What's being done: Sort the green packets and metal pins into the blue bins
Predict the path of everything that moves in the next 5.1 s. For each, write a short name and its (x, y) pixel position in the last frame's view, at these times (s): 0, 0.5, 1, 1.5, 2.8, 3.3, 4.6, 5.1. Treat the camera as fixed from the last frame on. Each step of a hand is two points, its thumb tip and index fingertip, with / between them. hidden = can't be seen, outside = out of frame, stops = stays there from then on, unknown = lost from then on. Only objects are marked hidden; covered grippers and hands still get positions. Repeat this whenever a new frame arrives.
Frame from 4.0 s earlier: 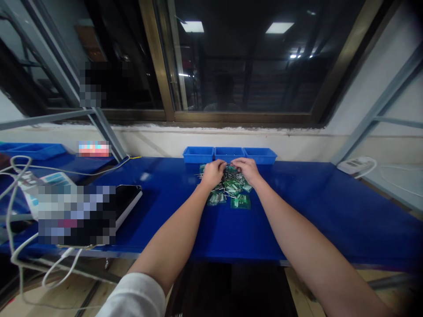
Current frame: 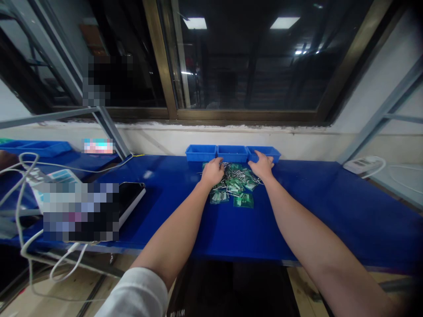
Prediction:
left hand: (222, 165)/(224, 159) (230, 169)/(227, 162) (235, 177)/(231, 170) (233, 174)/(231, 167) (227, 166)/(223, 158) (232, 173)/(228, 170) (229, 165)/(231, 163) (228, 163)/(228, 160)
right hand: (250, 161)/(254, 151) (244, 164)/(245, 155) (232, 171)/(231, 172) (232, 167)/(231, 169) (246, 161)/(253, 150) (235, 168)/(234, 167) (232, 163)/(230, 168) (236, 159)/(236, 160)

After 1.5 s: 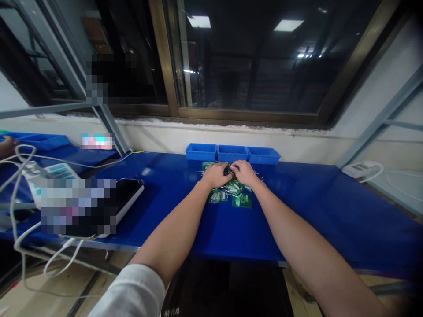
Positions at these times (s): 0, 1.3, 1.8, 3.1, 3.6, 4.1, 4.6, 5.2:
metal pin: hidden hidden hidden (229, 163) (232, 162) (252, 152) hidden hidden
left hand: (233, 174)/(230, 167) (226, 166)/(223, 158) (231, 173)/(227, 170) (229, 165)/(230, 163) (228, 163)/(228, 160) (223, 164)/(224, 159) (234, 175)/(228, 164) (235, 178)/(230, 170)
right hand: (232, 167)/(230, 169) (246, 161)/(253, 151) (234, 168)/(233, 167) (232, 163)/(230, 168) (236, 160)/(236, 160) (253, 159)/(254, 152) (241, 165)/(240, 161) (232, 171)/(230, 172)

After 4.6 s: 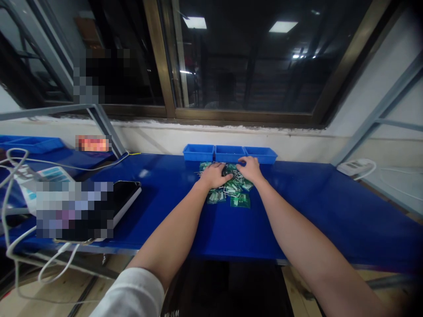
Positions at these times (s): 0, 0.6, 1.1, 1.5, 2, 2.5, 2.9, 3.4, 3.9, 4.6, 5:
left hand: (232, 175)/(226, 165) (232, 178)/(228, 170) (232, 174)/(228, 165) (227, 165)/(227, 167) (225, 164)/(226, 165) (223, 165)/(221, 160) (228, 171)/(226, 165) (227, 174)/(229, 170) (228, 173)/(228, 169) (225, 165)/(226, 168) (226, 163)/(225, 159)
right hand: (238, 165)/(238, 161) (230, 172)/(228, 173) (232, 165)/(229, 162) (231, 160)/(232, 157) (229, 164)/(228, 162) (236, 163)/(238, 152) (236, 163)/(236, 157) (231, 173)/(230, 174) (233, 167)/(232, 168) (227, 163)/(230, 163) (235, 160)/(235, 159)

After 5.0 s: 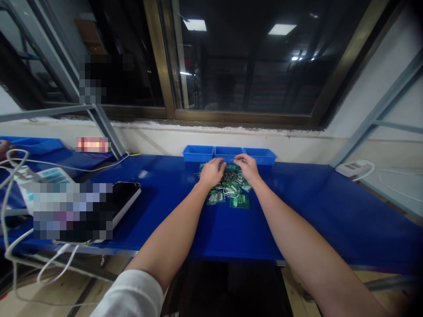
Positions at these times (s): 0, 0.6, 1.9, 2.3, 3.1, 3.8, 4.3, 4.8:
metal pin: hidden hidden hidden (234, 173) (230, 165) (229, 164) (248, 151) hidden
left hand: (225, 164)/(225, 160) (223, 167)/(224, 165) (224, 169)/(224, 165) (223, 169)/(225, 167) (230, 170)/(229, 171) (224, 165)/(224, 164) (222, 167)/(221, 163) (222, 170)/(222, 166)
right hand: (235, 161)/(234, 160) (236, 167)/(239, 152) (241, 163)/(242, 154) (235, 172)/(236, 174) (232, 162)/(232, 163) (234, 161)/(233, 161) (249, 160)/(250, 152) (249, 163)/(253, 153)

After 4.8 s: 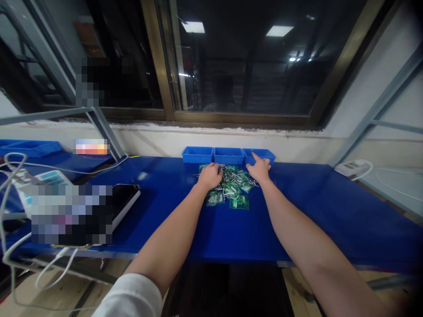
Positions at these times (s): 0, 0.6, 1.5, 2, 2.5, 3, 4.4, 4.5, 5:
right hand: (248, 164)/(252, 154) (240, 169)/(238, 169) (236, 175)/(233, 176) (233, 175)/(233, 176) (234, 176)/(231, 177) (231, 170)/(229, 169) (237, 167)/(239, 152) (239, 166)/(239, 153) (234, 174)/(234, 177)

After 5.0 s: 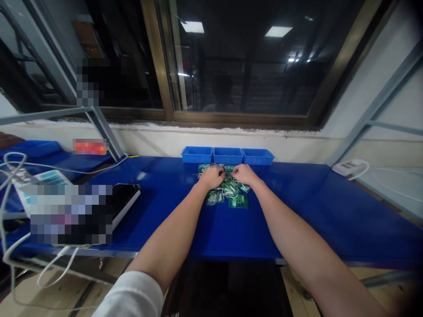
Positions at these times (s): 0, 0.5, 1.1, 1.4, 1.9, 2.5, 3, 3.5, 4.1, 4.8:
metal pin: hidden (227, 167) (228, 166) (235, 160) hidden hidden hidden hidden hidden hidden
metal pin: hidden hidden hidden hidden hidden hidden hidden (227, 171) (226, 165) (250, 156)
left hand: (224, 173)/(224, 173) (226, 169)/(226, 168) (224, 167)/(224, 169) (221, 167)/(219, 163) (219, 168)/(219, 164) (222, 171)/(223, 168) (222, 173)/(224, 175) unknown
right hand: (233, 174)/(233, 177) (229, 166)/(229, 170) (231, 164)/(232, 165) (239, 162)/(237, 161) (244, 164)/(248, 154) (237, 167)/(233, 164) (227, 174)/(224, 172) (228, 174)/(228, 175) (227, 163)/(231, 172) (246, 159)/(247, 155)

